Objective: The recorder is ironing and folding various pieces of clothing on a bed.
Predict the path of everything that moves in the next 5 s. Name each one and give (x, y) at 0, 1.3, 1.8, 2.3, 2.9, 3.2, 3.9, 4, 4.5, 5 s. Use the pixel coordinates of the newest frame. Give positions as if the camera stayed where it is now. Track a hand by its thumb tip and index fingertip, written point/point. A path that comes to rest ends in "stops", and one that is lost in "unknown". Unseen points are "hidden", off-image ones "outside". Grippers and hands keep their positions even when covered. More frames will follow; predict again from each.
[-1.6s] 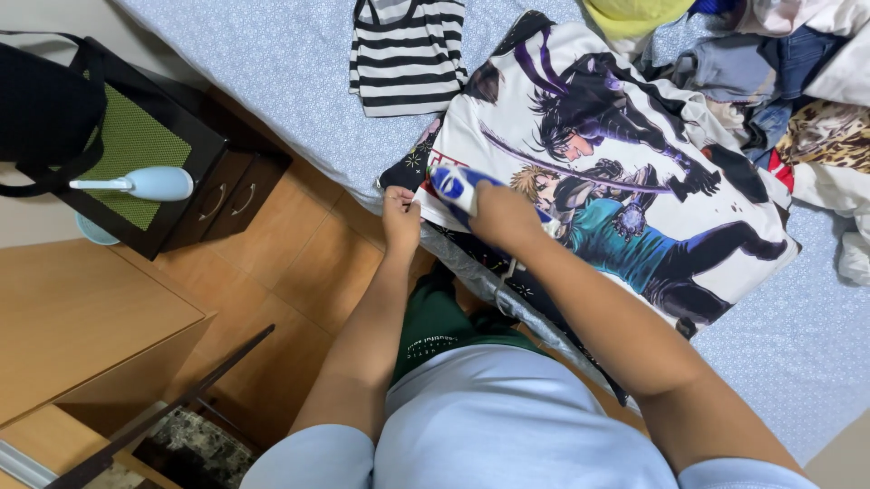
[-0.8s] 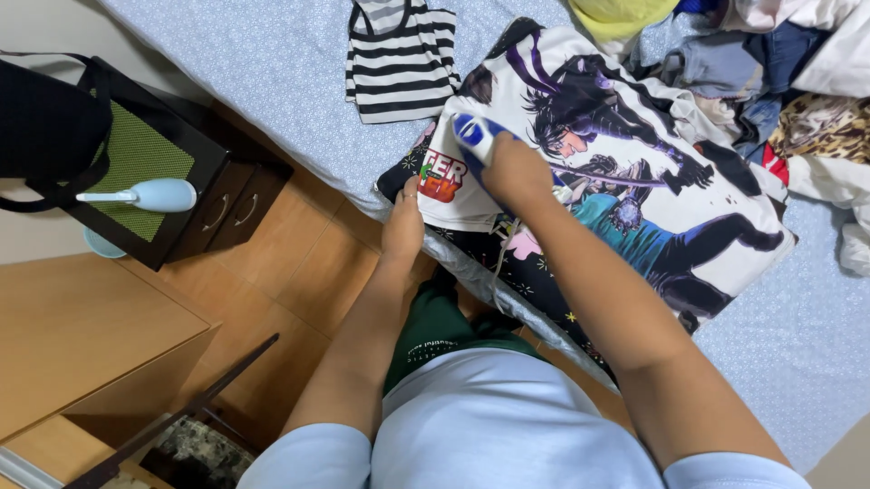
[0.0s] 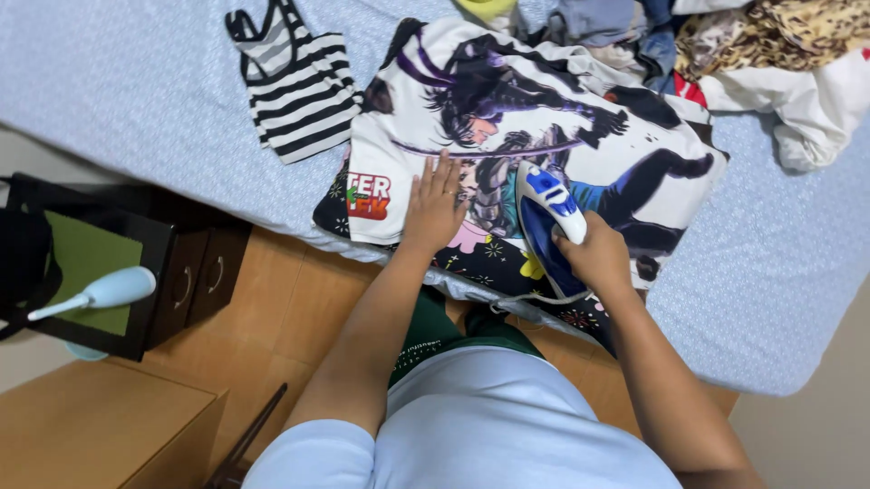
blue and white iron: (551, 228) (774, 285) (747, 264) (760, 228) stops
white anime print T-shirt: (530, 149) (530, 149) (530, 149) (532, 172) (514, 158) (531, 148) (537, 166) (528, 169) stops
left hand: (467, 203)/(458, 157) (542, 291)/(581, 231) (537, 282)/(570, 229) (517, 259)/(550, 225) (449, 195)/(483, 167) (459, 186)/(493, 160) (451, 239)/(485, 222) (446, 247)/(479, 230) (442, 258)/(468, 241) (513, 172)/(517, 158)
right hand: (555, 240)/(569, 231) (727, 277)/(745, 277) (731, 254)/(735, 262) (615, 282)/(654, 273) (622, 281)/(624, 258) (664, 268)/(659, 240) (649, 310)/(648, 285) (635, 316)/(636, 290) (610, 326)/(611, 300) (647, 229)/(667, 218)

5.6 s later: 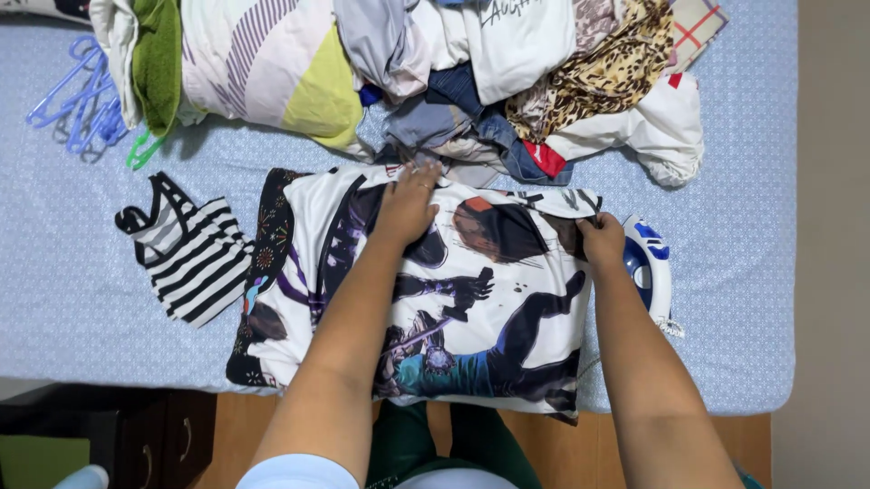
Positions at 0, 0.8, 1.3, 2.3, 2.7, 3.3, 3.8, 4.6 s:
white anime print T-shirt: (442, 285) (474, 322) (458, 361) (453, 299) (440, 299) (425, 303) (425, 295) (424, 281)
left hand: (433, 207)/(433, 164) (398, 280)/(392, 257) (306, 336)/(269, 311) (465, 197)/(464, 191) (464, 203)/(462, 185) (315, 241)/(291, 232) (341, 247)/(335, 232) (377, 258)/(371, 232)
right hand: (578, 221)/(583, 224) (690, 268)/(696, 264) (669, 361)/(672, 354) (610, 213)/(620, 210) (600, 221)/(626, 212) (346, 204)/(367, 171) (366, 190)/(364, 174) (563, 254)/(570, 241)

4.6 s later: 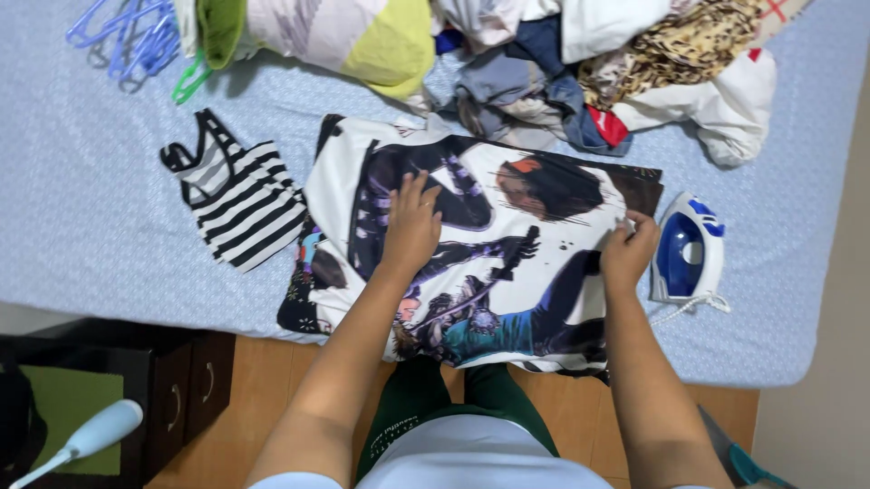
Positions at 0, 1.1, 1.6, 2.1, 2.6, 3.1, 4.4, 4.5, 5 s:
blue and white iron: (689, 251) (689, 238) (701, 253) (542, 246) (544, 227) (569, 218) (671, 273) (665, 272) (442, 256)
left hand: (436, 216)/(433, 188) (544, 197)/(548, 164) (514, 216)/(506, 180) (504, 212)/(501, 178) (504, 213)/(502, 180) (504, 215)/(506, 182) (562, 226)/(562, 188) (539, 226)/(537, 188) (384, 242)/(352, 214)
right hand: (620, 225)/(629, 213) (678, 232)/(713, 221) (694, 271)/(703, 261) (545, 258)/(553, 247) (544, 233)/(558, 225) (563, 223)/(581, 213) (669, 275)/(671, 272) (667, 278)/(669, 272) (458, 267)/(465, 244)

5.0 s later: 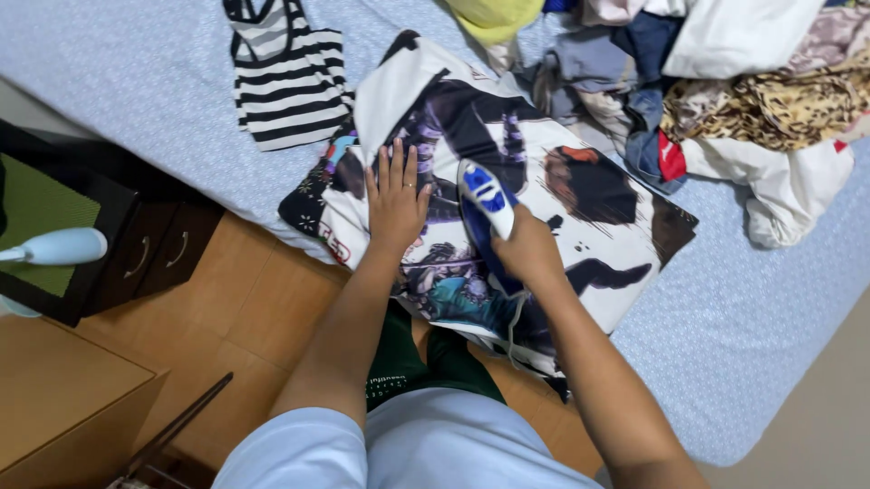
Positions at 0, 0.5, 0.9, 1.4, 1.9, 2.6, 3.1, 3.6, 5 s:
blue and white iron: (492, 221) (431, 204) (405, 161) (414, 179) (418, 105) (435, 135) (575, 214) (645, 267) (684, 335)
white anime print T-shirt: (503, 217) (485, 209) (469, 207) (486, 221) (487, 229) stops
left hand: (429, 188)/(412, 147) (347, 154)/(343, 152) (304, 152)/(285, 143) (358, 121)/(349, 105) (388, 144)/(386, 113) (392, 161)/(389, 117) (501, 181)/(500, 143) (543, 223)/(551, 184) (541, 244)/(557, 205)
right hand: (497, 240)/(510, 221) (440, 212)/(451, 200) (411, 166)/(426, 155) (420, 178)/(436, 173) (425, 99)/(436, 101) (448, 136)/(452, 146) (577, 215)/(592, 214) (645, 274)/(650, 272) (676, 340)/(701, 346)

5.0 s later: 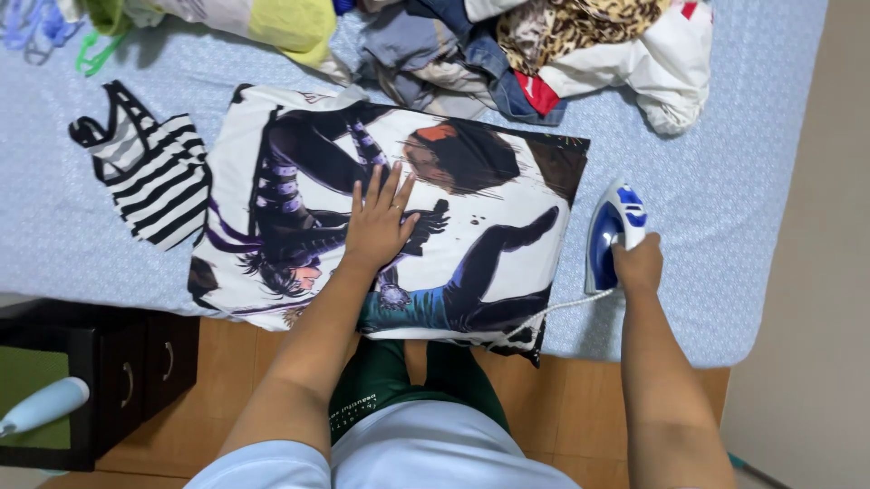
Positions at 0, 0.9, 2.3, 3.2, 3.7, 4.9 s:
blue and white iron: (616, 238) (596, 228) (596, 228) (596, 228) (589, 240) (253, 183)
white anime print T-shirt: (387, 220) (386, 212) (394, 255) (387, 245) (386, 254) (386, 254)
left hand: (417, 217)/(411, 174) (278, 206)/(226, 188) (259, 256)/(217, 229) (264, 187)/(264, 172) (265, 193)/(251, 168) (269, 208)/(258, 178)
right hand: (611, 246)/(639, 240) (518, 243)/(554, 239) (540, 315)/(570, 306) (395, 179)/(400, 137) (603, 249)/(636, 242) (269, 182)/(294, 152)

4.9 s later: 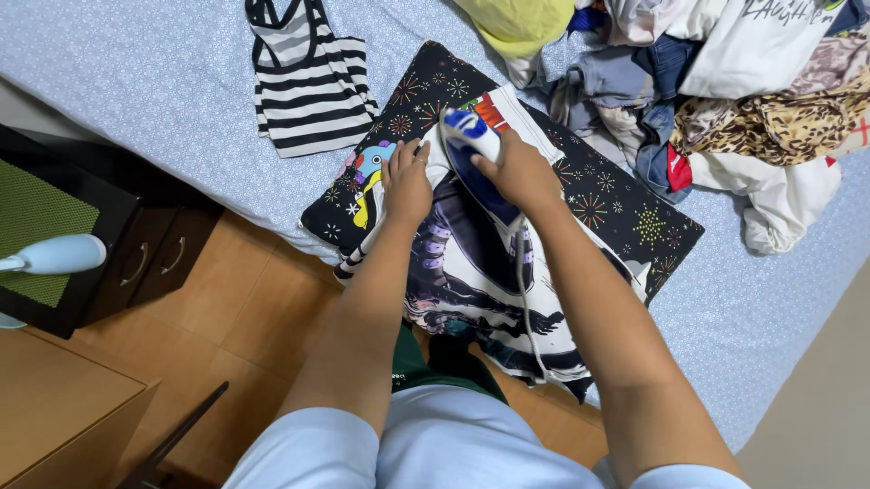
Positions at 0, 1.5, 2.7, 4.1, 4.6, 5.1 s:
blue and white iron: (481, 163) (487, 158) (700, 330) (684, 329) stops
white anime print T-shirt: (483, 272) (483, 272) (483, 272) (443, 249) (481, 270) (634, 136)
left hand: (420, 176)/(426, 144) (443, 168)/(422, 132) (431, 160)/(402, 118) (483, 218)/(469, 202) (543, 237)/(548, 216) (500, 83)/(516, 67)
right hand: (471, 163)/(502, 146) (479, 158)/(500, 144) (690, 334)/(706, 341) (487, 278)/(483, 264) (542, 218)/(537, 194) outside

